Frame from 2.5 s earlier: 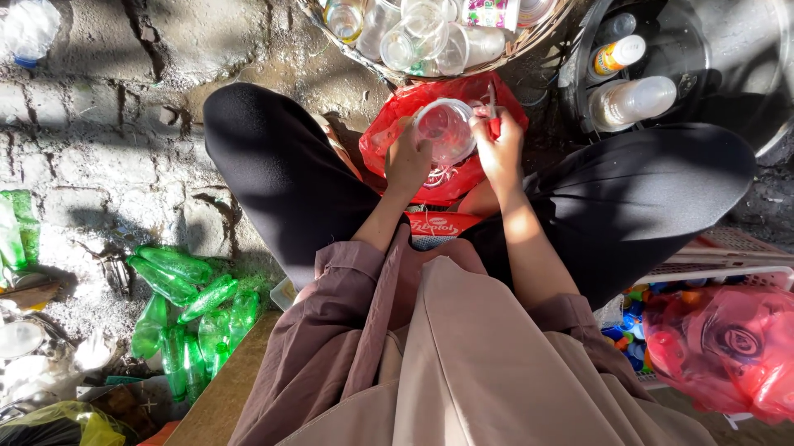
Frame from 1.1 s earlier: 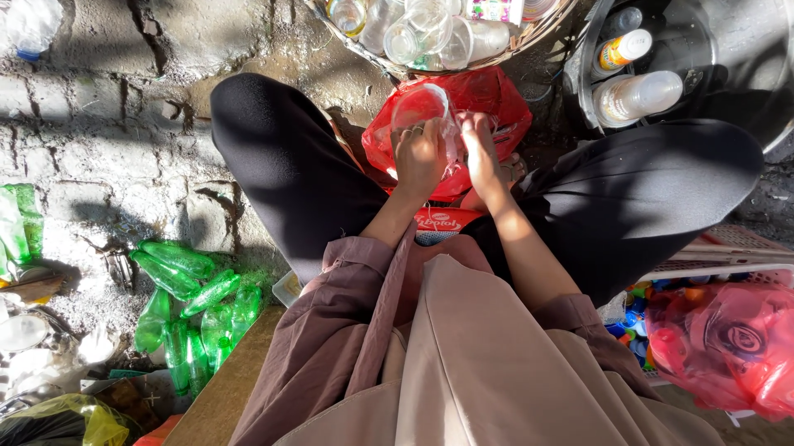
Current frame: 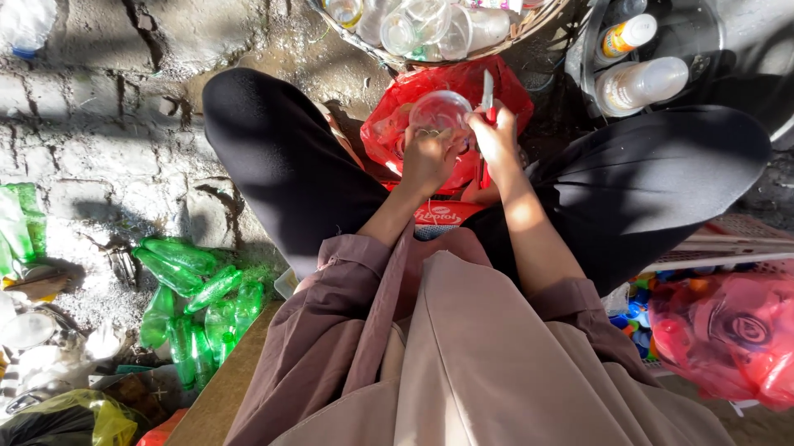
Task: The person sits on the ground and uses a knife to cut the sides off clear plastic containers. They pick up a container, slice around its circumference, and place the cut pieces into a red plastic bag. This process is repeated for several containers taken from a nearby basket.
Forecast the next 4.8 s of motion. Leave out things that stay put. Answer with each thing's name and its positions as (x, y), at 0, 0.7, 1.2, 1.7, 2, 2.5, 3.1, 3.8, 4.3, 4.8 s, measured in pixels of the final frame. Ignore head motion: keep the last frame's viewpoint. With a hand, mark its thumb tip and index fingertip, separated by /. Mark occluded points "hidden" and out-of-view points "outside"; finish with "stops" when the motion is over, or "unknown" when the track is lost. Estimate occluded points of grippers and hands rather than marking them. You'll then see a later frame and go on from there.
red-handled utility knife: (489, 109) (454, 130) (499, 120) (489, 121) (487, 123) (784, 82) (710, 105) (591, 34) outside (566, 8)
clear plastic cup: (442, 123) (425, 123) (431, 129) (429, 115) (433, 117) (676, 61) (630, 92) hidden hidden hidden
left hand: (459, 150)/(461, 142) (432, 126)/(443, 118) (423, 119)/(428, 128) (390, 109)/(402, 107) (381, 111)/(394, 108) (396, 105)/(394, 89) (407, 109)/(399, 99) (438, 112)/(436, 78) (423, 84)/(402, 53) (420, 83)/(406, 65)
right hand: (469, 109)/(475, 110) (452, 133)/(462, 127) (488, 124)/(491, 132) (475, 117)/(486, 122) (450, 134)/(474, 95) (683, 68)/(739, 51) (634, 101)/(661, 46) (537, 15)/(541, 6) outside outside

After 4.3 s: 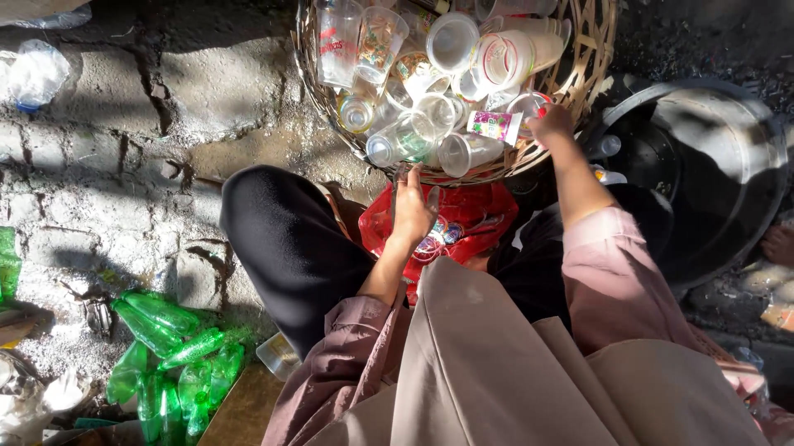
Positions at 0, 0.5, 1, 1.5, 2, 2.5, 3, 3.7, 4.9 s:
red-handled utility knife: (548, 124) (559, 139) (569, 128) (517, 199) (542, 192) (517, 213) (543, 206) (502, 244) (475, 239)
clear cup with red rim: (528, 113) (534, 104) (530, 111) (474, 173) (548, 134) stops
clear plastic cup: (413, 135) (413, 135) (413, 135) (413, 135) (413, 135) (404, 132) (478, 176) (439, 206) (432, 222)
left hand: (437, 191)/(421, 163) (435, 191)/(424, 173) (437, 191)/(433, 185) (448, 188)/(447, 180) (409, 147)/(373, 115) (402, 156)/(378, 130) (465, 245)/(434, 187) (451, 223)/(448, 221) (449, 239)/(455, 241)
right hand: (532, 120)/(538, 111) (535, 123)/(540, 114) (562, 118)/(571, 109) (497, 193)/(509, 197) (543, 156)/(553, 157) (507, 191)/(508, 185) (522, 182)/(521, 186) (501, 228)/(501, 229) (474, 228)/(470, 233)

